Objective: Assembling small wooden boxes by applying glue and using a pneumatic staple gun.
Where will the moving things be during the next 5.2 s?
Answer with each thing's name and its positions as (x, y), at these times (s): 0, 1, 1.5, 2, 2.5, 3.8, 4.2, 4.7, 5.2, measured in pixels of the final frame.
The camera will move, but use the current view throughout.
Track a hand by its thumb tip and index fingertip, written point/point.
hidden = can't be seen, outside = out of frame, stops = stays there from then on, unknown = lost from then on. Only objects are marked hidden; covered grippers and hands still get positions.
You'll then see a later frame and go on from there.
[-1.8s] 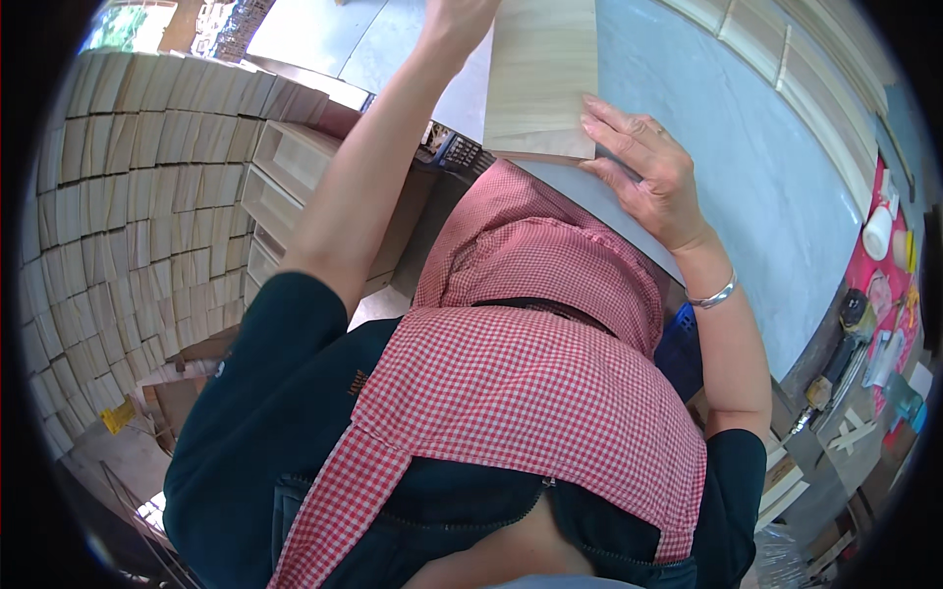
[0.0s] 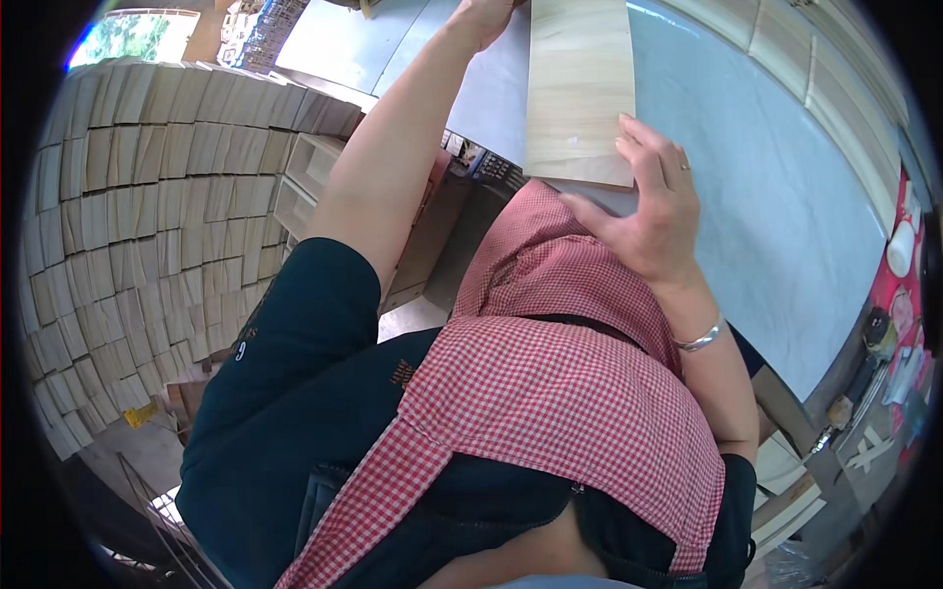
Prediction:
long wooden box: (581, 91) (593, 91) (585, 89) (573, 98) (570, 95) (580, 69) (586, 67) (584, 75) (597, 77)
left hand: outside outside outside (537, 176)/(542, 123) (522, 176)/(536, 134) (537, 170)/(541, 125) (543, 183)/(554, 141) (547, 177)/(554, 123) (580, 158)/(579, 116)
right hand: (582, 184)/(616, 141) (562, 173)/(611, 119) (562, 177)/(599, 120) (607, 194)/(602, 130) (615, 185)/(608, 133) (634, 149)/(649, 95) outside outside (857, 356)/(873, 360)

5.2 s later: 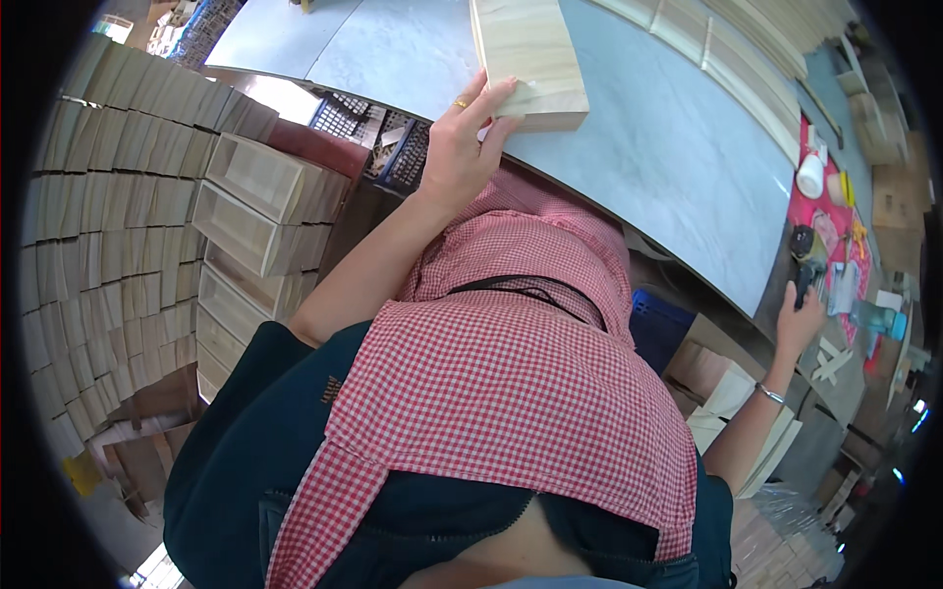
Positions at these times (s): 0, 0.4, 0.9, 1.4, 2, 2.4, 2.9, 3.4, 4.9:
long wooden box: (528, 52) (532, 52) (535, 54) (531, 58) (533, 58) (534, 52) (540, 52) (542, 49) (518, 91)
pneumatic staple gun: (804, 258) (809, 258) (828, 232) (726, 148) (614, 102) (588, 99) (575, 99) (585, 96) (676, 119)
left hand: (511, 125)/(510, 86) (519, 120)/(518, 84) (527, 119)/(523, 85) (527, 123)/(523, 89) (531, 125)/(534, 90) (525, 123)/(536, 88) (532, 125)/(543, 89) (521, 126)/(524, 74) (575, 101)/(557, 68)
right hand: (795, 284)/(811, 284) (804, 278)/(816, 277) (824, 248)/(837, 243) (736, 187)/(755, 155) (654, 154)/(668, 120) (638, 148)/(650, 113) (624, 149)/(646, 122) (628, 153)/(652, 124) (691, 156)/(709, 158)

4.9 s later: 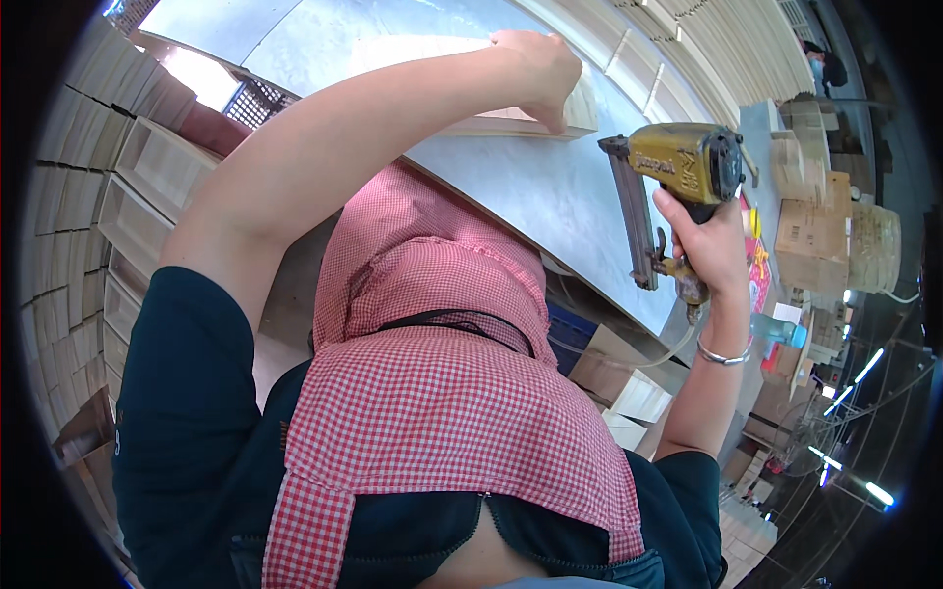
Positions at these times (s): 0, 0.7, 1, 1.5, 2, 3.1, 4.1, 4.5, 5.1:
long wooden box: (494, 100) (471, 92) (494, 102) (534, 102) (556, 109) (554, 98) (564, 87) (558, 82) (565, 98)
pneumatic staple gun: (679, 169) (678, 168) (681, 166) (673, 167) (674, 166) (676, 168) (672, 154) (665, 169) (774, 288)
left hand: (551, 121)/(537, 85) (560, 135)/(542, 92) (478, 113)/(491, 47) (505, 111)/(506, 77) (523, 126)/(533, 68) (514, 153)/(530, 67) (537, 173)/(528, 41) (529, 172)/(518, 45) (455, 106)/(450, 11)
right hand: (662, 192)/(670, 193) (656, 187)/(662, 194) (658, 191)/(665, 189) (651, 191)/(659, 180) (650, 187)/(659, 185) (655, 211)/(664, 193) (658, 198)/(667, 178) (645, 195)/(657, 163) (749, 307)/(762, 301)

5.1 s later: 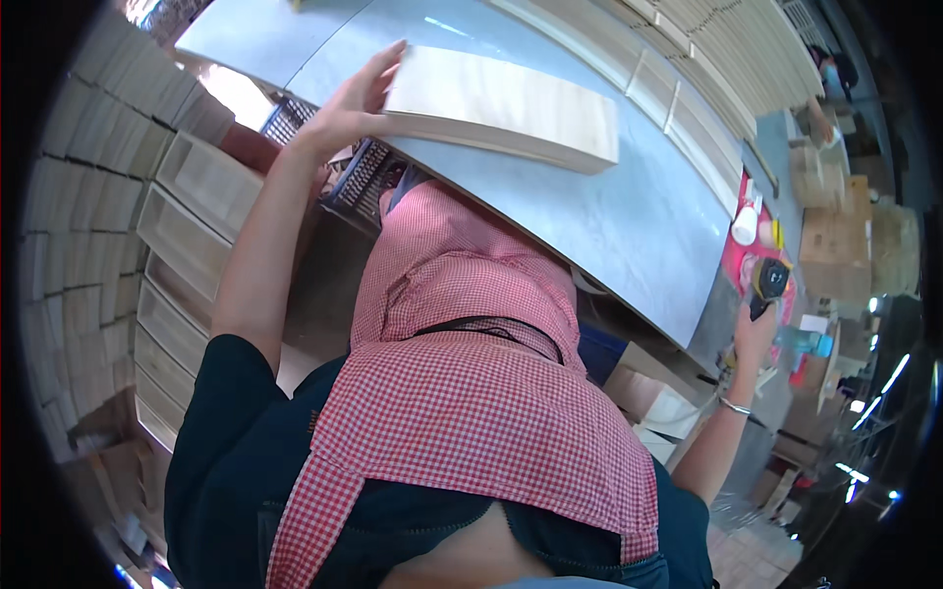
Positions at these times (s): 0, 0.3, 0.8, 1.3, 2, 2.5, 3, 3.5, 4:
long wooden box: (504, 107) (478, 91) (452, 88) (492, 89) (530, 74) (537, 94) (538, 96) (539, 89) (522, 86)
pneumatic staple gun: (766, 281) (743, 324) stops
left hand: (406, 125)/(402, 49) (377, 71)/(382, 40) (364, 55)/(362, 47) (377, 35)/(377, 22) (394, 23)/(392, 24) (409, 51)/(409, 34) (406, 49)/(402, 42) (406, 32)/(412, 26) (390, 33)/outside
right hand: (744, 306)/(759, 299) (729, 347)/(747, 342) (717, 300)/(731, 293) (543, 191)/(576, 143) (603, 146)/(643, 110) (611, 168)/(629, 147) (616, 164)/(628, 166) (610, 168)/(630, 166) (583, 156)/(618, 146)

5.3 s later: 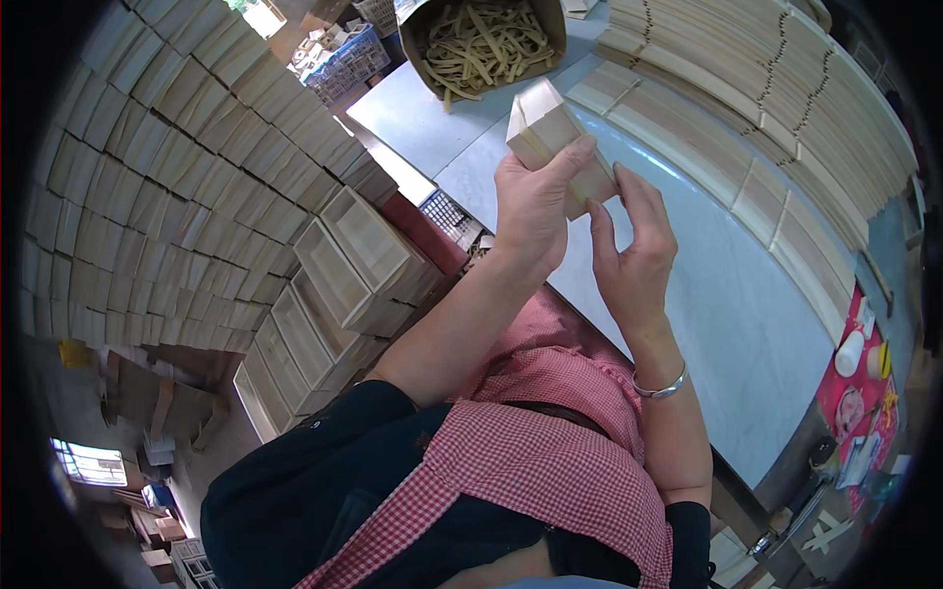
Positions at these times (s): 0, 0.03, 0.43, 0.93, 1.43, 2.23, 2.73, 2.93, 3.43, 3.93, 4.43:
long wooden box: (560, 147) (559, 147) (549, 149) (543, 152) (529, 152) (561, 161) (568, 176) (574, 176) (572, 182) stops
pneumatic staple gun: (818, 468) (818, 468) (818, 468) (818, 468) (818, 468) (819, 454) (828, 459) (844, 459) (709, 258) (639, 205) (630, 198)
left hand: (580, 143)/(572, 133) (578, 144)/(570, 134) (571, 148)/(561, 136) (548, 154)/(545, 133) (519, 159)/(524, 140) (572, 220)/(588, 226) (576, 235)/(580, 213) (578, 232)/(585, 208) (577, 235)/(585, 207) unknown

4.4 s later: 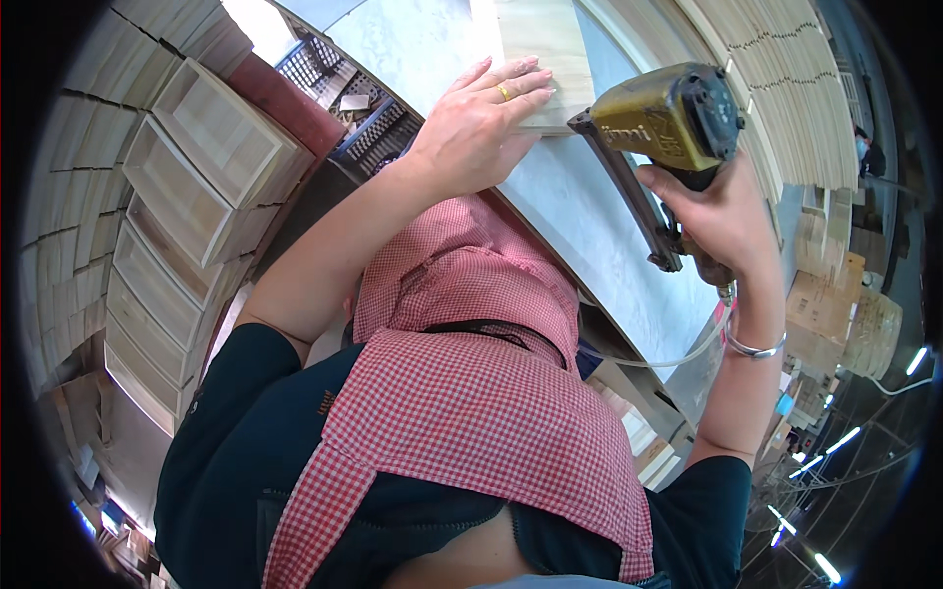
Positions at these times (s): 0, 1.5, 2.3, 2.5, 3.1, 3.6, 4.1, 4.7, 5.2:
long wooden box: (536, 62) (390, 1) (489, 69) (486, 78) (499, 76) (512, 82) (516, 84) (500, 76) (514, 69)
pneumatic staple gun: (663, 130) (676, 266) (732, 331) (721, 351) stops
left hand: (536, 125)/(557, 83) (363, 105)/(369, 74) (588, 148)/(580, 123) (582, 153)/(591, 127) (563, 159)/(591, 119) (550, 174)/(597, 99) (546, 172)/(596, 113) (547, 155)/(550, 113) (559, 103)/(548, 89)
right hand: (651, 178)/(666, 155) (652, 275)/(668, 260) (708, 345)/(728, 336) (703, 369)/(721, 363) (662, 234)/(661, 221) (601, 126)/(587, 128) (585, 147)/(576, 139) (598, 162)/(593, 148) (554, 187)/(573, 144)

